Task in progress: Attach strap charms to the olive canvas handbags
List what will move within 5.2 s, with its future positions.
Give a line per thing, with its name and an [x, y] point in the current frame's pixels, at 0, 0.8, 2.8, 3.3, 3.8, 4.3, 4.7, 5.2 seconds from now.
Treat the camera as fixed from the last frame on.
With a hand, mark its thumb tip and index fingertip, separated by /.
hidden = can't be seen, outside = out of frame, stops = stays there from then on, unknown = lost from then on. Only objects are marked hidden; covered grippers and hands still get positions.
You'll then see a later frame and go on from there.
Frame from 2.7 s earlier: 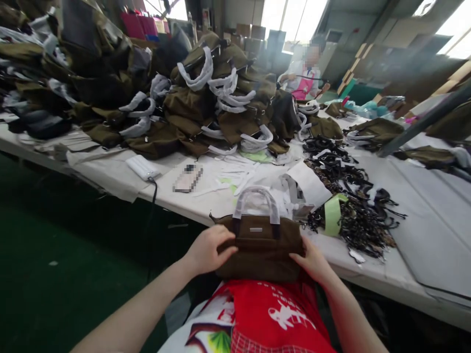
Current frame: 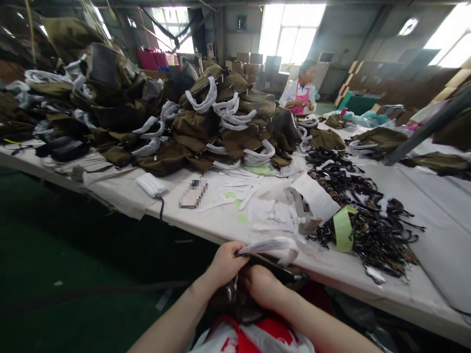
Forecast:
olive canvas handbag: [250, 286] [240, 276] [247, 287] [249, 294] [252, 286] [263, 287] [271, 289] [273, 277]
left hand: [248, 257]/[248, 259] [231, 247]/[235, 244] [249, 264]/[244, 267] [252, 269]/[248, 271] [250, 275]/[264, 269] [250, 276]/[259, 270] [251, 270]/[255, 274] [279, 251]/[279, 256]

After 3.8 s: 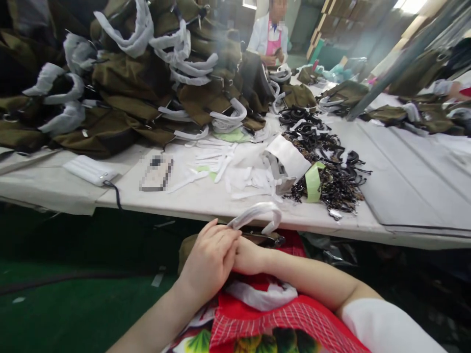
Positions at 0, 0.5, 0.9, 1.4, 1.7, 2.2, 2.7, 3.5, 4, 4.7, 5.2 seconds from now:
olive canvas handbag: [235, 255] [246, 252] [254, 252] [256, 238] [258, 236] [259, 238] [260, 245] [236, 252] [230, 247] [223, 247] [224, 251]
thin clear plastic tag loop: hidden hidden hidden hidden hidden [291, 197] [316, 188] [283, 199] [254, 208] [224, 235] [221, 234]
left hand: [232, 246]/[246, 236] [233, 245]/[242, 237] [233, 240]/[238, 242] [260, 215]/[261, 219] [258, 218]/[259, 223] [258, 216]/[258, 220] [248, 224]/[256, 225] [226, 233]/[234, 236] [212, 223]/[219, 228] [212, 221]/[220, 227] [213, 229]/[220, 228]

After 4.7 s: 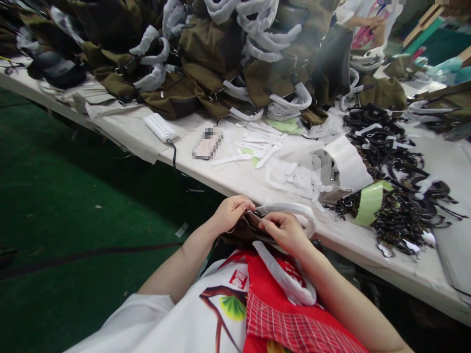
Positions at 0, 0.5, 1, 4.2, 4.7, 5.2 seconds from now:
olive canvas handbag: [254, 230] [254, 234] [253, 235] hidden [314, 236] [285, 246]
thin clear plastic tag loop: [258, 220] [254, 218] [249, 214] hidden [321, 238] [287, 247]
left hand: [250, 203]/[255, 211] [249, 211]/[256, 212] [244, 210]/[242, 214] unknown
right hand: [264, 224]/[261, 232] [260, 222]/[257, 229] [255, 218]/[253, 227] unknown

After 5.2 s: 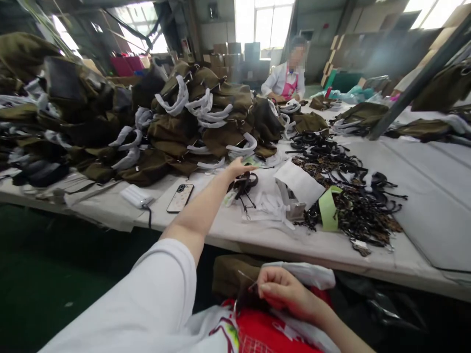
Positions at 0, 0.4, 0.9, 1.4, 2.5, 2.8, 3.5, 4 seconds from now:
olive canvas handbag: [247, 279] [247, 282] [242, 282] [249, 277] [242, 272] [242, 273] [244, 264] [246, 266]
coiled black shoulder strap: [241, 186] [235, 191] [233, 187] [234, 218] [231, 216] [230, 215] [230, 216] [231, 221]
bundle of coiled black straps: [246, 181] [236, 184] stops
thin clear plastic tag loop: [249, 279] [246, 277] [248, 280] [248, 256] [238, 254] [239, 252] [243, 246] [244, 241]
left hand: [257, 168]/[249, 162] [247, 212]/[243, 213] [242, 190]/[243, 195] [244, 253]/[245, 249] [232, 256]/[235, 248] [232, 256]/[235, 249] [235, 241]/[234, 244] [243, 246]/[248, 240]
right hand: [264, 288]/[264, 296] [259, 285]/[259, 292] [257, 284]/[259, 292] [252, 258]/[255, 267] [242, 254]/[247, 262] [242, 257]/[246, 264] [250, 250]/[248, 244] [247, 242]/[246, 249]

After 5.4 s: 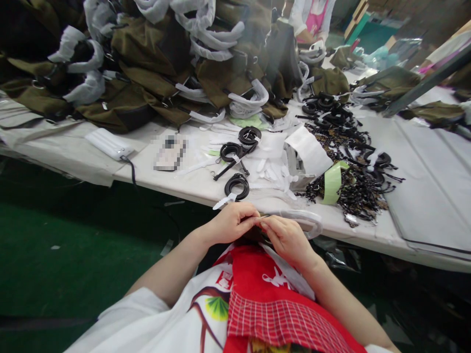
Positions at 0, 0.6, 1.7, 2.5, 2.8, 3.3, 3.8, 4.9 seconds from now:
olive canvas handbag: [255, 233] [255, 235] [255, 232] [256, 231] [247, 226] [243, 224] [247, 228] [239, 221]
coiled black shoulder strap: [237, 187] [237, 188] [247, 177] [257, 222] [245, 223] hidden hidden hidden
left hand: [259, 220]/[260, 227] [262, 222]/[258, 230] [242, 238]/[245, 236] [246, 244]/[247, 242] [229, 237]/[225, 237] [230, 239]/[228, 240] [231, 216]/[223, 216] [206, 195]/[204, 199]
right hand: [264, 226]/[256, 228] [260, 228]/[261, 238] [251, 191]/[248, 193] [265, 226]/[255, 223] [269, 218]/[265, 221] [241, 229]/[238, 225] [253, 205]/[249, 207] [288, 215]/[287, 208]

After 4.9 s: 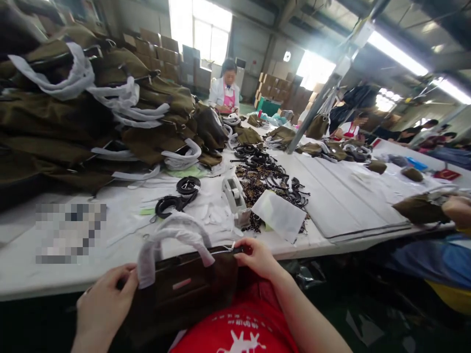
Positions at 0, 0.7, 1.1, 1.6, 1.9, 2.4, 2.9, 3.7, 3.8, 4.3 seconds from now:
olive canvas handbag: [184, 292] [187, 289] [185, 292] [179, 294] [178, 291] [178, 292] [179, 296] [169, 304] stops
braided cord charm with metal ring: hidden hidden hidden hidden hidden [249, 199] [264, 176] [230, 282] [228, 279] [222, 277]
left hand: [134, 274]/[133, 282] [194, 267]/[189, 249] [194, 276]/[194, 258] [189, 273]/[188, 251] [189, 272]/[188, 249] [189, 271]/[189, 249] [187, 288]/[191, 268] [229, 289]/[230, 284] [224, 284]/[223, 277] [222, 278]/[217, 270]
right hand: [236, 260]/[235, 252] [254, 251]/[253, 255] [240, 254]/[239, 255] [257, 233]/[255, 233] [283, 195]/[281, 196] [249, 198]/[251, 197] [269, 164]/[264, 169] [249, 231]/[244, 236] [251, 233]/[247, 236] [235, 274]/[231, 270]

